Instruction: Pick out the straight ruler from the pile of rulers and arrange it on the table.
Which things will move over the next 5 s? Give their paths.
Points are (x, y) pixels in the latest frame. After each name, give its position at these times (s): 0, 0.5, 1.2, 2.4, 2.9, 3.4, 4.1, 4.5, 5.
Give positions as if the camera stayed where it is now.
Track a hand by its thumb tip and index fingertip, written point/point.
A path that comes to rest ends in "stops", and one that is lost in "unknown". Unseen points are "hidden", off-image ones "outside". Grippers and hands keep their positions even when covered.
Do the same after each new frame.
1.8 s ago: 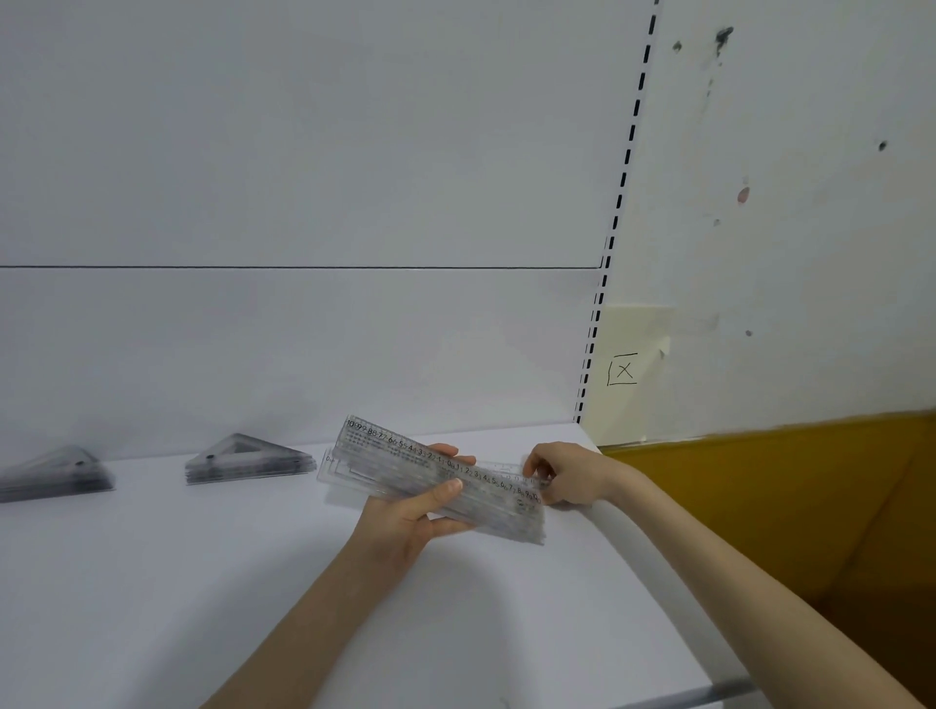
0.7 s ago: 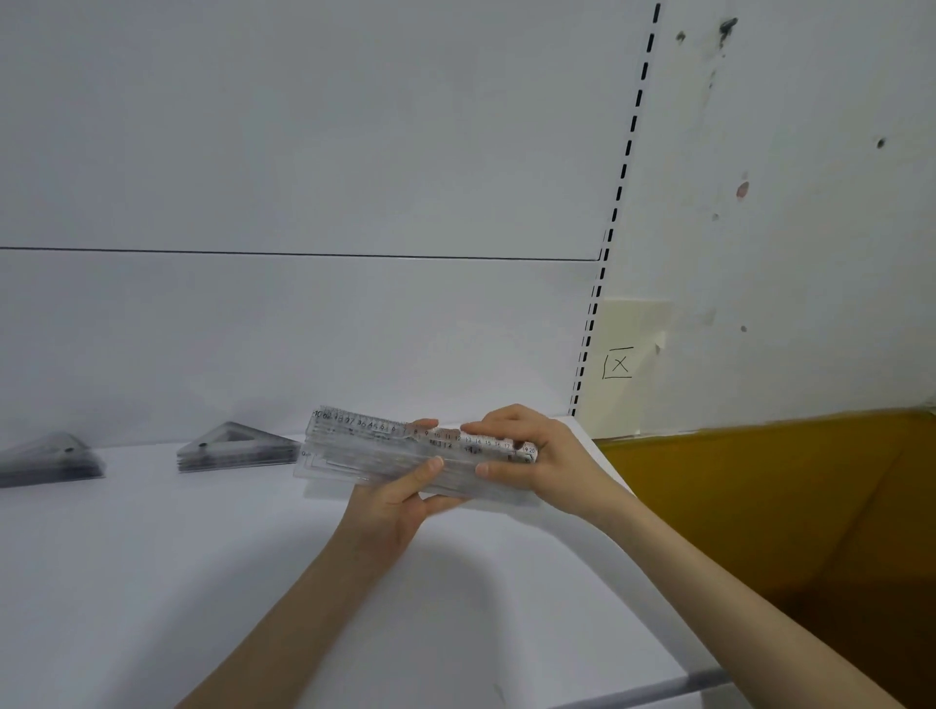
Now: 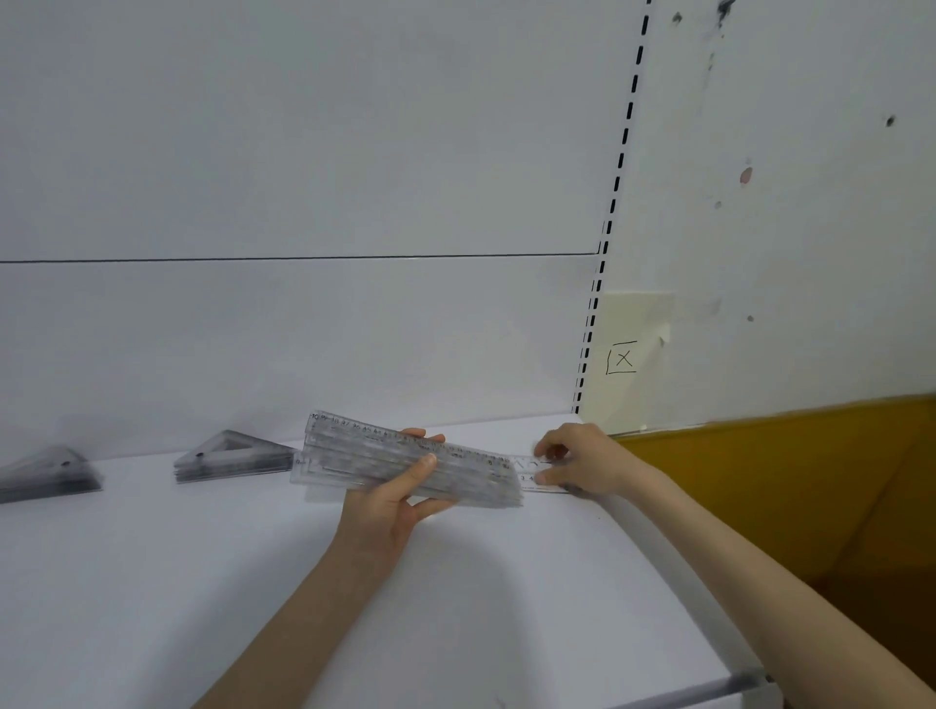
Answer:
stack of clear straight rulers: (409, 460) (408, 460) (418, 465) (401, 459) (367, 457) (416, 465) (421, 468) (423, 467) (465, 462)
clear straight ruler: (524, 465) (527, 463) (547, 425) hidden hidden hidden hidden hidden hidden
clear straight ruler with dark numbers: (529, 484) (529, 484) (529, 484) (529, 484) (582, 472) (427, 444) (416, 450) hidden hidden
left hand: (435, 465)/(427, 435) (431, 464)/(425, 433) (456, 474)/(442, 441) (437, 454)/(425, 427) (396, 444)/(380, 421) (451, 464)/(437, 428) (454, 472)/(441, 437) (460, 478)/(455, 440) (422, 462)/(398, 416)
right hand: (534, 478)/(537, 455) (554, 465)/(564, 465) (614, 431)/(616, 441) (556, 441)/(583, 427) (645, 451)/(662, 484) (514, 422)/(532, 454) (484, 432)/(496, 419) (440, 526)/(458, 478) (492, 500)/(515, 463)

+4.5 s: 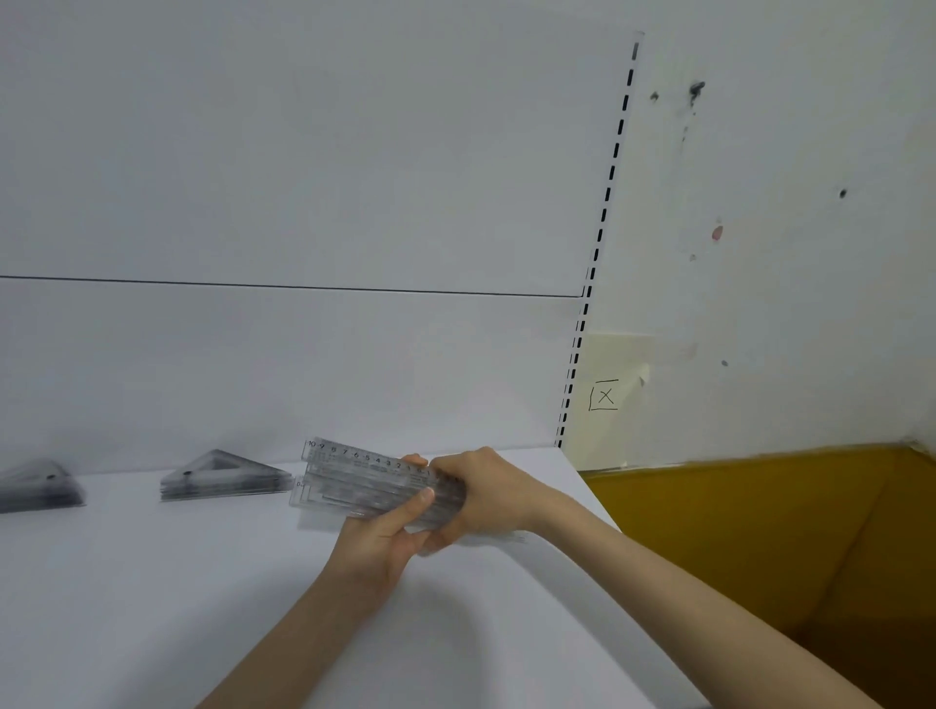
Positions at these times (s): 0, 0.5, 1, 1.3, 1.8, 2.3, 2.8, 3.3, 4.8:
stack of clear straight rulers: (409, 491) (450, 489) (433, 485) (439, 487) (442, 487) (455, 487) stops
left hand: (445, 501)/(442, 466) (409, 485)/(387, 442) (398, 514)/(404, 479) (394, 508)/(401, 487) (395, 514)/(405, 465) (366, 515)/(374, 494) (370, 516)/(376, 486) (378, 510)/(377, 487) (366, 514)/(376, 482)
right hand: (423, 551)/(442, 505) (474, 527)/(498, 491) (470, 508)/(482, 480) (471, 506)/(469, 480) (480, 503)/(466, 462) (541, 505)/(536, 475) (538, 500)/(542, 482) (532, 504)/(531, 490) (539, 495)/(542, 481)

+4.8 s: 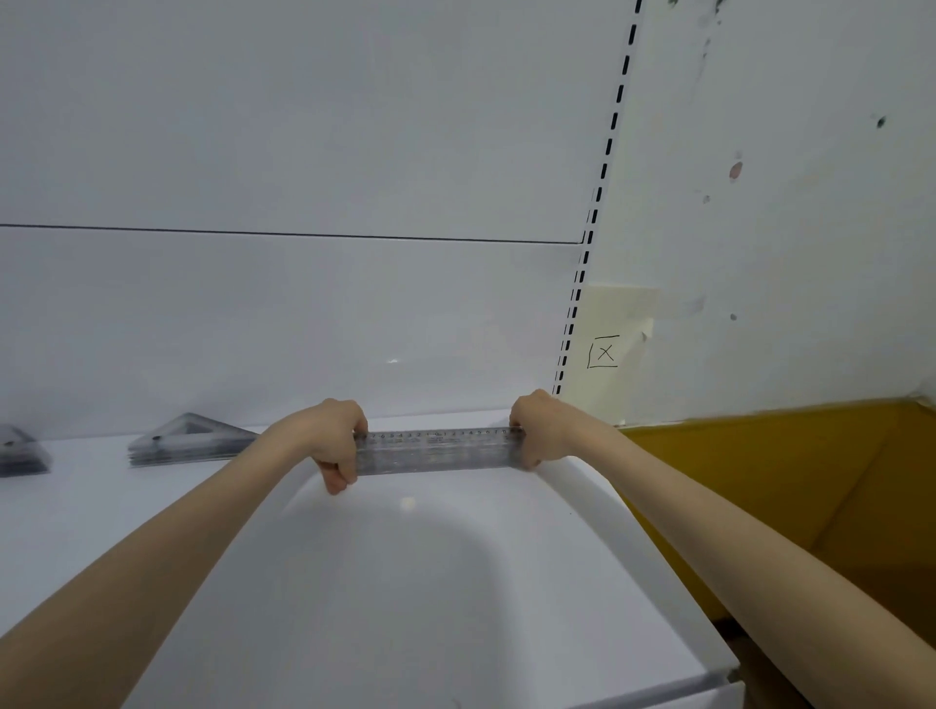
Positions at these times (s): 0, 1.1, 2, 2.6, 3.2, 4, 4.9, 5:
stack of clear straight rulers: (437, 450) (438, 452) (421, 434) (419, 424) stops
left hand: (349, 479)/(360, 445) (353, 478)/(352, 455) (334, 461)/(331, 447) (337, 453)/(342, 420) (336, 450)/(340, 431) (341, 452)/(340, 436) (340, 451)/(341, 433) (335, 453)/(342, 422)
right hand: (533, 457)/(536, 443) (513, 466)/(524, 449) (505, 450)/(514, 437) (498, 439)/(488, 414) (489, 436)/(488, 423) (502, 436)/(506, 426) (491, 437)/(482, 413) (504, 441)/(501, 418)

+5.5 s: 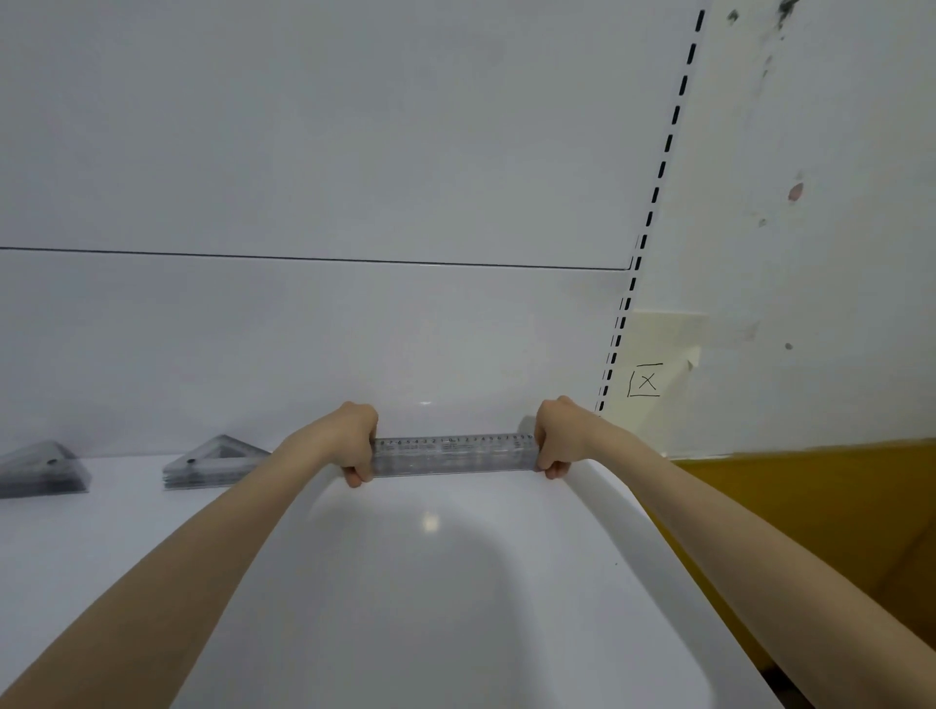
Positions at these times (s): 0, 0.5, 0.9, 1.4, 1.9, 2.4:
left hand: (357, 480)/(362, 464) (374, 483)/(384, 441) (373, 483)/(371, 462) (367, 484)/(364, 457) (360, 480)/(359, 468) (364, 474)/(368, 462)
right hand: (553, 464)/(551, 469) (556, 472)/(555, 463) (533, 469)/(520, 446) (532, 471)/(522, 432) (532, 470)/(529, 436) (531, 467)/(527, 456)

